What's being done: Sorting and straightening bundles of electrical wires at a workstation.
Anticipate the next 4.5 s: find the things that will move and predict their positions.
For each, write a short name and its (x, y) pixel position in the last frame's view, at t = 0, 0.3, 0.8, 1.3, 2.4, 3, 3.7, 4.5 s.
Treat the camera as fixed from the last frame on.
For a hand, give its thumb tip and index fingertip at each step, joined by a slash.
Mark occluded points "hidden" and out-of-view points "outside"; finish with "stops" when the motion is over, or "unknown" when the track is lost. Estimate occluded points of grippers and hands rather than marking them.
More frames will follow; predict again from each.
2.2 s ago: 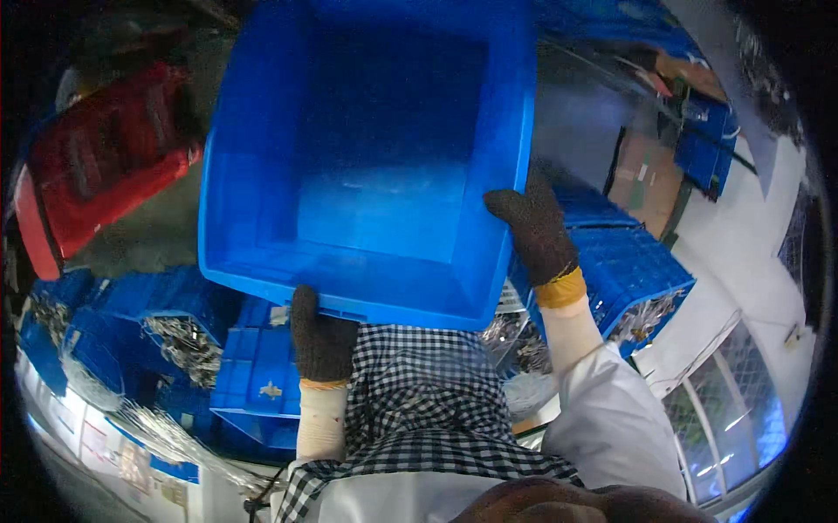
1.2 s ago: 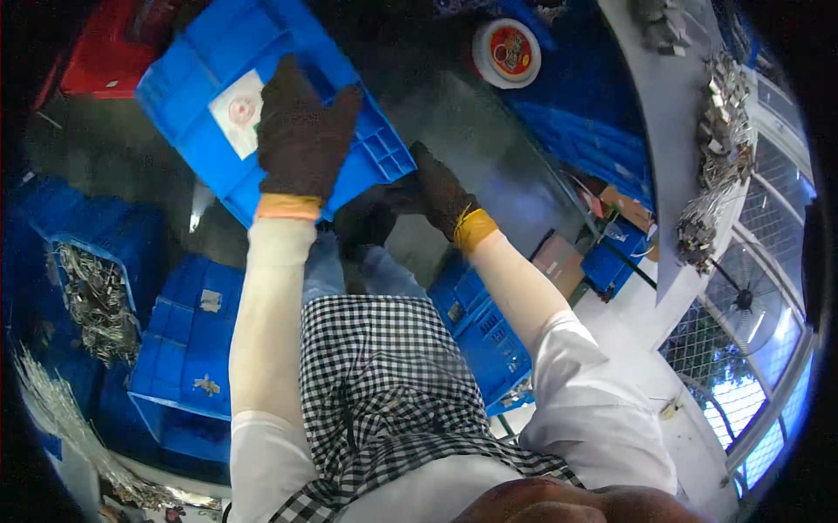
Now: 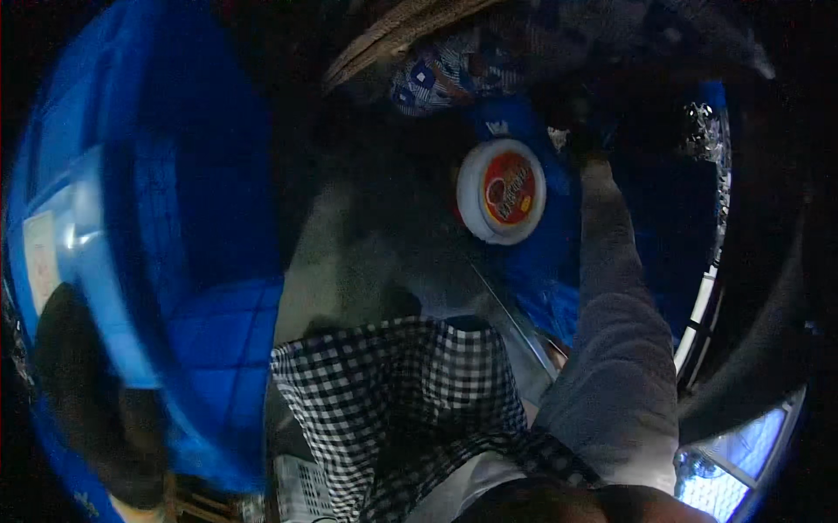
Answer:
empty blue plastic crate with white label: (157, 248) (168, 263) (184, 284) (164, 306) (173, 271) (134, 240) (103, 193) (103, 193)
black and lavender umbrella: hidden hidden hidden hidden (622, 91) (599, 131) (485, 450) outside
right hand: (569, 131)/(572, 120) (527, 120)/(528, 106) (517, 135)/(516, 121) (527, 155)/(527, 140) (577, 159)/(583, 142) (545, 194)/(555, 170) outside outside

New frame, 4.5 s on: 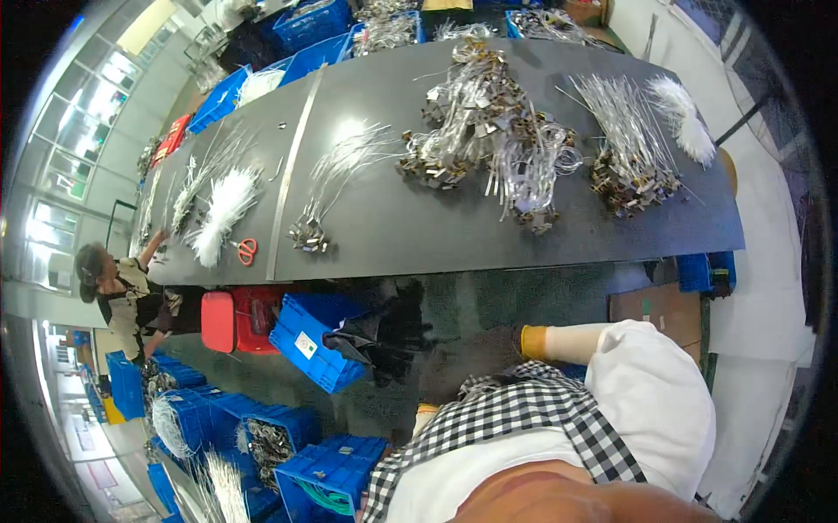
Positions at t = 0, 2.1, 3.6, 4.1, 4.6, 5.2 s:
black and lavender umbrella: (386, 333) outside hidden hidden (769, 412) (754, 437)
left hand: (435, 361)/(443, 356) (380, 100)/(352, 83) (783, 371)/(783, 370) (787, 365)/(786, 367) unknown
right hand: (463, 382)/(439, 366) (528, 344)/(522, 330) (686, 405)/(686, 399) (689, 421)/(691, 417) (699, 409)/(693, 409) (692, 401)/(687, 405)

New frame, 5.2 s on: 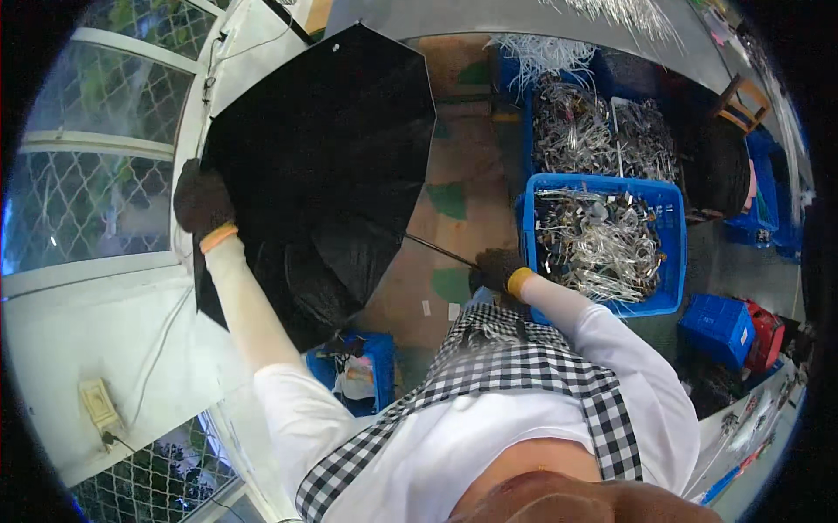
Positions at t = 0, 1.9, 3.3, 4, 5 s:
black and lavender umbrella: (314, 183) (449, 196) hidden hidden hidden
left hand: (206, 168)/(201, 169) (552, 324)/(549, 318) (685, 332)/(683, 325) (718, 292)/(716, 291) (744, 309)/(738, 305)
right hand: (484, 278)/(482, 266) (598, 392)/(600, 384) (653, 395)/(652, 389) (710, 380)/(706, 378) (735, 341)/(728, 341)

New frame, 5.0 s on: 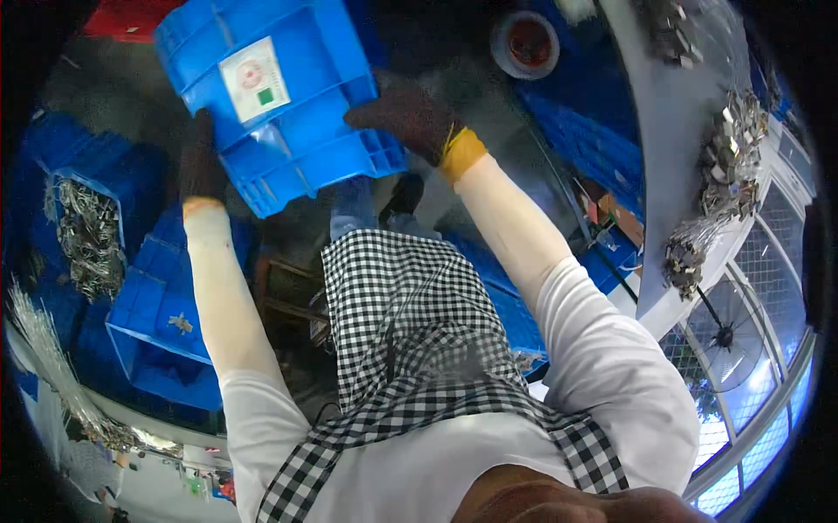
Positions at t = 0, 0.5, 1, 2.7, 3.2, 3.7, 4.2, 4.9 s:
empty blue plastic crate with white label: (281, 98) (432, 199) (483, 196) (520, 96) (609, 44) hidden hidden hidden
left hand: (208, 119)/(216, 112) (325, 270)/(341, 244) (371, 270)/(384, 245) (489, 86)/(491, 80) (456, 136)/(455, 124) (300, 277)/(293, 269) (585, 161)/(588, 131) unknown
right hand: (353, 122)/(351, 98) (476, 328)/(460, 305) (513, 325)/(501, 309) (571, 173)/(575, 150) (565, 105)/(573, 91) (515, 274)/(508, 262) (551, 286)/(552, 270) (713, 220)/(720, 205)

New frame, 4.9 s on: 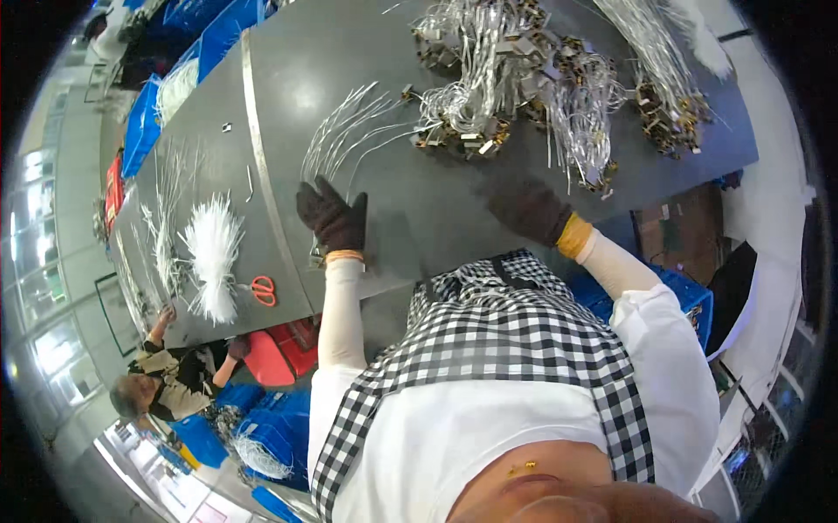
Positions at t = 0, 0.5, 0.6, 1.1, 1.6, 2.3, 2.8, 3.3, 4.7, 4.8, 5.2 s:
small straightened bundle of silver wires with metal ends: (325, 183) (307, 187) (303, 184) (319, 168) (309, 194) stops
looped bundle of silver wires with brass ends: hidden hidden hidden hidden hidden (605, 153) (603, 169) (589, 187) (641, 189) (654, 186) (549, 275)
left hand: (362, 198)/(317, 178) (310, 192)/(288, 187) (315, 185)/(294, 180) (358, 177)/(355, 167) (494, 168)/(500, 153) (591, 154)/(596, 127) (584, 167)/(583, 144) (573, 193)/(572, 180) (613, 192)/(632, 171) (612, 195)/(625, 179) (545, 268)/(548, 204)
right hand: (492, 207)/(481, 190) (438, 174)/(427, 156) (445, 161)/(434, 142) (492, 233)/(485, 220) (594, 147)/(608, 137) (586, 160)/(609, 144) (592, 186)/(612, 174) (579, 199)/(589, 190) (642, 199)/(639, 177) (646, 211)/(649, 187) (531, 246)/(537, 206)

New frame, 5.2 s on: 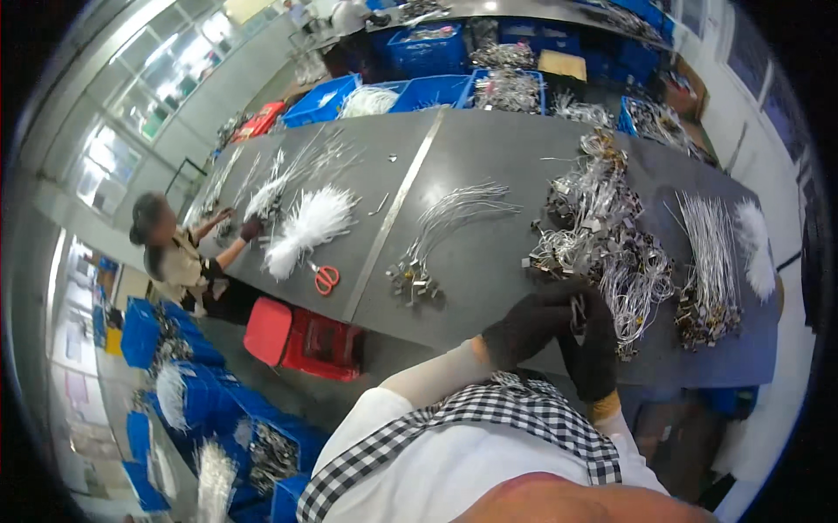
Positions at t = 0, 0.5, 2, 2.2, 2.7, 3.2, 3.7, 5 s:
looped bundle of silver wires with brass ends: (577, 314) hidden (404, 318) (387, 307) (365, 290) (400, 223) (430, 185) (370, 191)
left hand: (574, 321)/(591, 288) (408, 368)/(395, 332) (418, 329)/(419, 319) (408, 338)/(414, 330) (388, 328)/(397, 324) (400, 274)/(410, 267) (416, 235)/(425, 234) (377, 231)/(378, 215)
right hand: (566, 325)/(583, 291) (422, 358)/(410, 345) (416, 329)/(398, 320) (412, 302)/(393, 302) (409, 292)/(395, 286) (430, 231)/(420, 218) (437, 208)/(436, 206) (420, 146)/(429, 136)

